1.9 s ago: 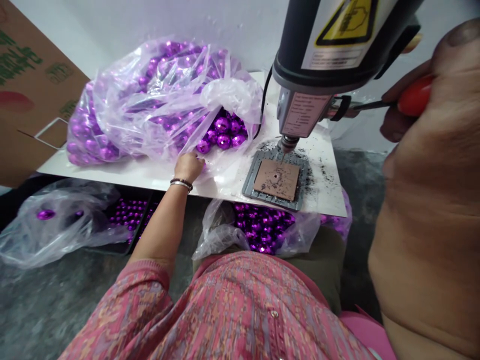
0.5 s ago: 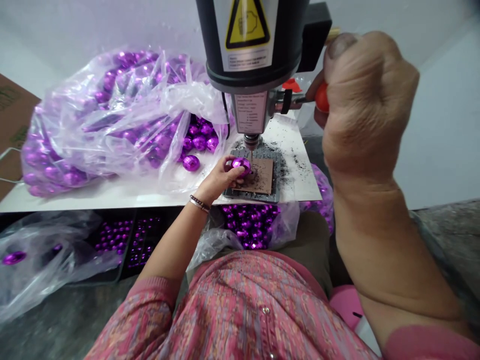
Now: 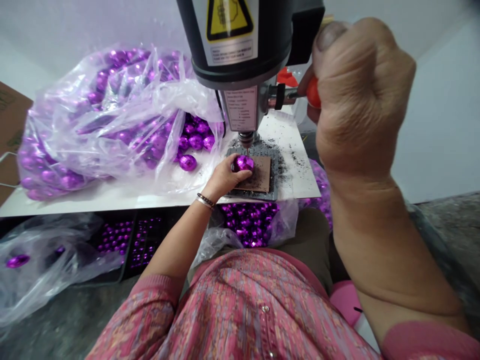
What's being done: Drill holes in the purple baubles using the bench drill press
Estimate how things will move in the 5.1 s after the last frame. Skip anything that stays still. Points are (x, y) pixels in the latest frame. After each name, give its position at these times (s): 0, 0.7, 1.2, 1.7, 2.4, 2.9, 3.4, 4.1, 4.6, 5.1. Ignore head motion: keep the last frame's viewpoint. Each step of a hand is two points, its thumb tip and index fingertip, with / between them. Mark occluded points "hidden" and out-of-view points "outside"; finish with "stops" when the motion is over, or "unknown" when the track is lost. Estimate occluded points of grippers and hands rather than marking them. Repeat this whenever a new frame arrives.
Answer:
purple bauble: (245, 165) (251, 166) (252, 165) (252, 166) (252, 167) (240, 203) hidden hidden hidden hidden
purple bauble: (187, 163) (187, 163) (187, 163) (187, 163) (187, 163) (187, 163) (187, 163) (207, 161) (235, 165) (243, 165)
drill press lever with red knob: (315, 93) (304, 112) (302, 131) (298, 137) (310, 122) (336, 73) (333, 84) (323, 93) (317, 94) (316, 93)
left hand: (251, 173)/(245, 159) (255, 176)/(253, 159) (256, 176)/(255, 162) (256, 176)/(254, 161) (256, 176)/(252, 160) (242, 218)/(243, 190) (176, 161)/(180, 156) (199, 155)/(210, 156) (244, 167)/(236, 161) (250, 172)/(244, 160)
right hand: (325, 18)/(334, 85) (297, 100)/(312, 122) (293, 125)/(301, 140) (294, 137)/(293, 145) (317, 89)/(309, 118) outside/(312, 60) (355, 17)/(323, 85) (345, 28)/(327, 92) (339, 24)/(322, 83) (329, 23)/(324, 83)

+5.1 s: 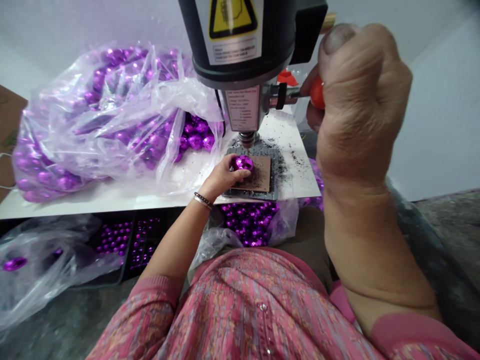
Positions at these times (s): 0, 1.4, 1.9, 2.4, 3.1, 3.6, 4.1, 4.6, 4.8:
purple bauble: (243, 165) (249, 166) (249, 167) (239, 194) hidden hidden hidden hidden hidden
purple bauble: hidden hidden hidden hidden (210, 140) (212, 158) (241, 168) (250, 167) (251, 166)
drill press lever with red knob: (319, 93) (300, 140) (294, 153) (345, 38) (334, 69) (331, 81) (324, 85) (325, 87) (320, 100)
left hand: (250, 172)/(243, 160) (256, 175)/(251, 157) (257, 175)/(250, 157) (247, 206)/(248, 179) (210, 149)/(210, 133) (211, 154)/(216, 153) (247, 173)/(244, 162) (254, 177)/(249, 156) (255, 176)/(249, 156)
right hand: (333, 21)/(327, 83) (298, 138)/(291, 145) (298, 138)/(294, 139) outside/(327, 4) outside/(321, 64) (348, 10)/(320, 77) (336, 13)/(327, 79) (339, 21)/(326, 80) (328, 49)/(324, 94)

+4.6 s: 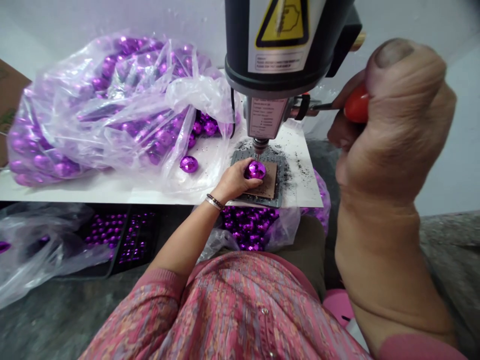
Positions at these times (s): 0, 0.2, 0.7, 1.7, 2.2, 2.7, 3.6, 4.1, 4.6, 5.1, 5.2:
purple bauble: (189, 164) (189, 164) (189, 164) (189, 164) (189, 164) (187, 163) (220, 174) (250, 168) (259, 170) stops
drill press lever with red knob: (358, 106) (350, 118) (330, 139) (362, 101) (368, 95) (366, 102) (354, 111) (376, 51) (368, 65) (349, 143) (346, 144)
left hand: (259, 181)/(256, 161) (260, 181)/(256, 160) (261, 181)/(257, 161) (260, 183)/(257, 165) (212, 176)/(211, 167) (188, 163)/(193, 154) (233, 172)/(229, 166) (254, 173)/(249, 163) (260, 181)/(256, 160) stops
right hand: (388, 44)/(358, 99) (371, 70)/(353, 112) (324, 134)/(323, 147) (412, 42)/(355, 105) (408, 23)/(346, 78) (407, 42)/(350, 106) (401, 46)/(354, 104) unknown

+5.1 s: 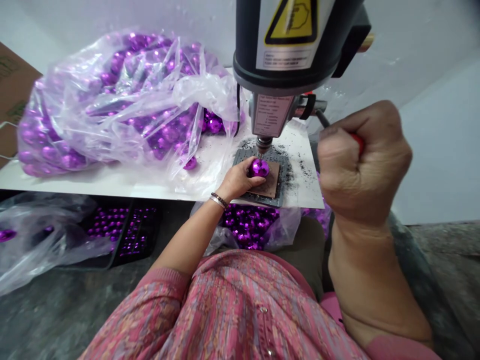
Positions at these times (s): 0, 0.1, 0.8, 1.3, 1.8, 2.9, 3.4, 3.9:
purple bauble: (259, 169) (259, 169) (259, 169) (256, 174) (239, 213) hidden hidden hidden
purple bauble: (190, 162) (190, 162) (190, 162) (190, 162) (190, 162) (207, 162) (236, 165) (251, 166)
drill press lever with red knob: (353, 143) (350, 144) (324, 156) (375, 78) (383, 78) (367, 99) (364, 98) hidden
left hand: (262, 180)/(258, 159) (262, 180)/(258, 160) (262, 179)/(259, 160) (261, 186)/(258, 167) (241, 226)/(242, 195) (199, 152)/(208, 149) (244, 170)/(242, 163) (254, 176)/(252, 157)
right hand: (329, 128)/(330, 143) (328, 131)/(325, 146) (320, 154)/(311, 155) (443, 10)/(367, 66) (428, 17)/(366, 81) (410, 37)/(372, 94) (412, 20)/(367, 86) unknown

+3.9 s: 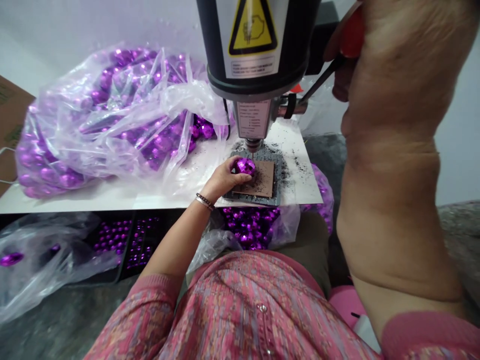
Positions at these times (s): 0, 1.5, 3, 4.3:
purple bauble: (245, 168) (252, 171) stops
drill press lever with red knob: hidden (321, 108) (314, 148) (292, 165)
left hand: (250, 178)/(246, 159) (259, 178)/(251, 160) stops

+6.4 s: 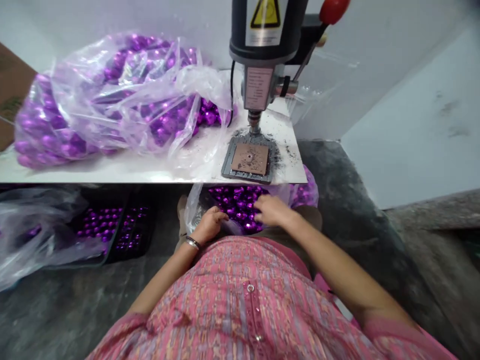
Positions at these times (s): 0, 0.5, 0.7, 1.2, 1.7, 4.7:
small clear plastic bag of baubles: (238, 208) (242, 213) (242, 213) (237, 212) (232, 208) (222, 207)
large clear plastic bag of baubles: (124, 102) (124, 102) (124, 102) (124, 102) (124, 102) (105, 111)
left hand: (219, 220)/(228, 222) (219, 218)/(225, 209) (217, 219)/(222, 214) (215, 209)/(217, 215) (215, 212)/(214, 218) (202, 166)/(202, 155)
right hand: (247, 193)/(256, 183) (273, 238)/(280, 232) (268, 246)/(275, 242) (240, 224)/(246, 219) (224, 226)/(229, 221) unknown

